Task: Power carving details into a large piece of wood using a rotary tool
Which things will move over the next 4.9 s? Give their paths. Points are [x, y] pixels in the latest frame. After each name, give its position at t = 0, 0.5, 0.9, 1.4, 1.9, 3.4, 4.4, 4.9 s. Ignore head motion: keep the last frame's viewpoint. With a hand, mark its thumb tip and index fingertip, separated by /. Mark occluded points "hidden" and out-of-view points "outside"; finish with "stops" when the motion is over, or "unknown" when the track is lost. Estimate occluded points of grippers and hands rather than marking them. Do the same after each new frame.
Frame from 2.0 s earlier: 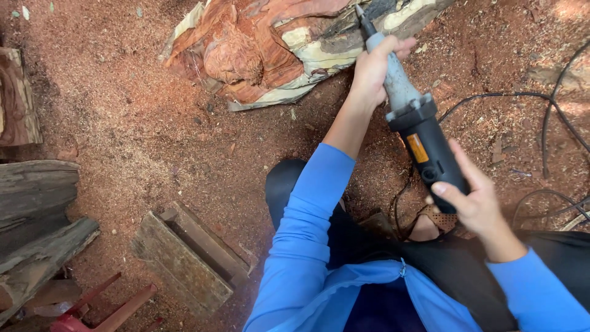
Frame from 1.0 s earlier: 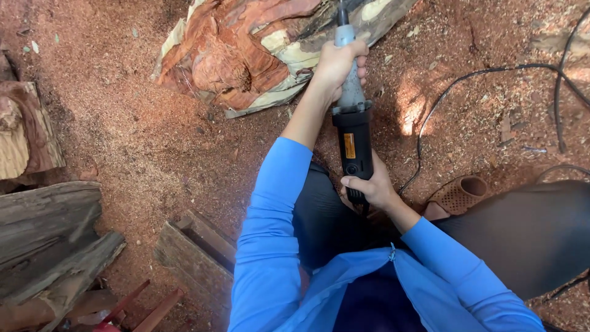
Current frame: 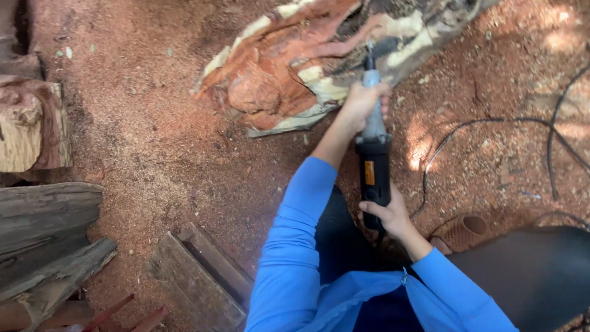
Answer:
black and grey corded rotary grinder: [372, 148] [376, 144] [373, 140] [370, 139] [363, 143] [361, 144] [368, 139] [368, 137]
left hand: [389, 90]/[387, 97] [396, 90]/[395, 91] [393, 86]/[395, 86] [387, 85]/[393, 82] [388, 86]/[385, 92] [385, 84]/[385, 95] [389, 77]/[389, 86] [389, 74]/[390, 83]
right hand: [360, 203]/[370, 193] [362, 202]/[368, 177] [360, 200]/[367, 178] [358, 203]/[364, 177] [346, 203]/[355, 173] [343, 204]/[350, 175] [348, 211]/[384, 160] [349, 208]/[381, 157]

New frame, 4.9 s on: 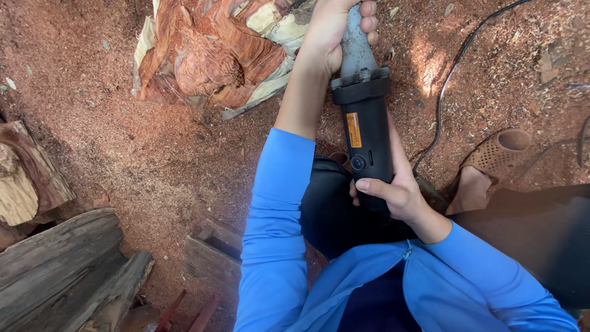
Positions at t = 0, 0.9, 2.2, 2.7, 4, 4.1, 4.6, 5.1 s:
black and grey corded rotary grinder: [360, 89] [357, 90] [357, 89] [362, 86] [443, 7] [446, 6] [450, 1] outside
left hand: outside/[370, 1] outside/[359, 11] outside outside outside outside outside outside
right hand: [361, 188]/[384, 110] [363, 187]/[383, 109] [366, 188]/[383, 111] [373, 184]/[386, 108] [545, 81]/[529, 2] [549, 81]/outside [555, 74]/outside [552, 75]/outside

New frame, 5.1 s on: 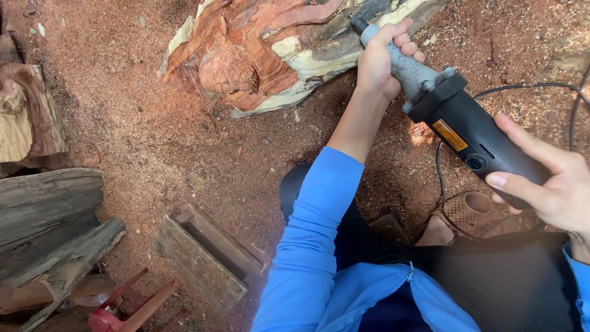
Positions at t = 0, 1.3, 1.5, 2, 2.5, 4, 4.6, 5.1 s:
black and grey corded rotary grinder: [436, 98] [432, 104] [436, 108] [429, 110] [423, 112] [364, 166] [365, 134] [367, 136]
left hand: [398, 24]/[407, 16] [412, 26]/[411, 29] [420, 32]/[418, 32] [410, 35]/[413, 21] [404, 34]/[413, 22] [348, 107]/[349, 103] [349, 76]/[352, 73] [351, 73]/[355, 77]
right hand: [496, 182]/[497, 118] [474, 190]/[484, 134] [473, 195]/[485, 138] [466, 195]/[476, 142] [454, 197]/[469, 146] [386, 232]/[382, 179] [381, 187]/[382, 157] [382, 188]/[379, 161]

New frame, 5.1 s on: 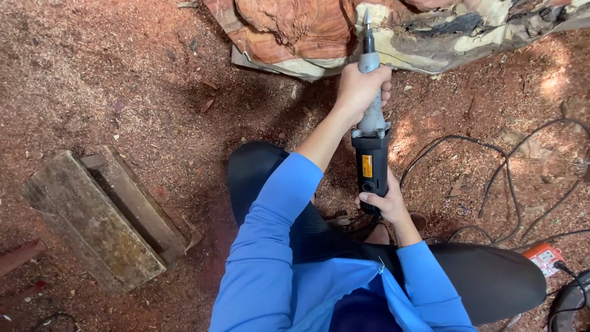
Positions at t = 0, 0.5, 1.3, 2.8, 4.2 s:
black and grey corded rotary grinder: [371, 140] [373, 146] [387, 156] [406, 156] [413, 152]
left hand: [389, 74]/[387, 79] [391, 87]/[387, 74] [414, 95]/[409, 91] [430, 91]/[428, 89] [431, 84]/[429, 80]
right hand: [360, 193]/[366, 167] [367, 201]/[372, 163] [372, 211]/[375, 182] [395, 206]/[397, 183] [411, 206]/[411, 185]

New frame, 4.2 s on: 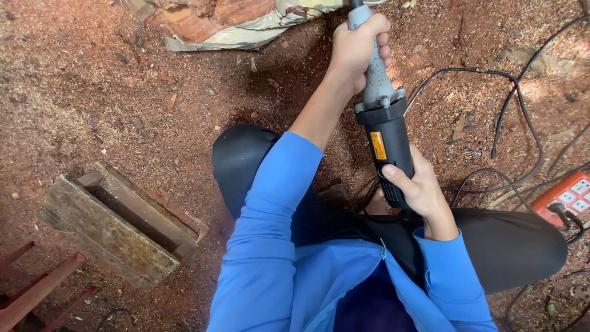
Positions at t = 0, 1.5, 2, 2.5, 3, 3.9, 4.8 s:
black and grey corded rotary grinder: [381, 112] [362, 120] [380, 121] [365, 106] [361, 103] [348, 112] [377, 114]
left hand: [386, 26]/[385, 21] [385, 45]/[383, 44] [360, 40]/[366, 16] [335, 15]/outside [337, 11]/outside [335, 18]/outside [349, 14]/outside
right hand: [386, 171]/[388, 147] [352, 159]/[355, 150] [409, 198]/[424, 139] [396, 215]/[407, 151] [392, 217]/[405, 149] [358, 228]/[380, 163] [411, 236]/[430, 161]

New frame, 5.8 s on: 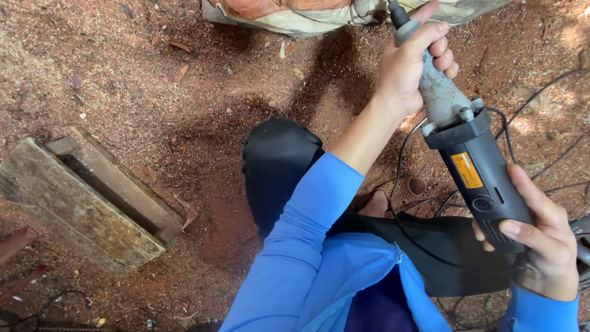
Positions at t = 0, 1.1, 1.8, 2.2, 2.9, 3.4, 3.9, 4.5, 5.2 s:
black and grey corded rotary grinder: [457, 128] [467, 120] [465, 123] [465, 120] [474, 124] [477, 125] [481, 127] stops
left hand: [441, 27]/outside [447, 26]/[448, 2] [450, 31]/[447, 6] [451, 28]/[448, 7] [458, 30]/[454, 8] [462, 32]/[456, 8] [467, 36]/[461, 12] [469, 39]/[464, 16] [471, 41]/[468, 16]
right hand: [509, 234]/[512, 167] [526, 215]/[521, 150] [523, 212]/[516, 153] [525, 212]/[517, 153] [531, 217]/[526, 154] [533, 221]/[529, 157] [533, 220]/[533, 161] stops

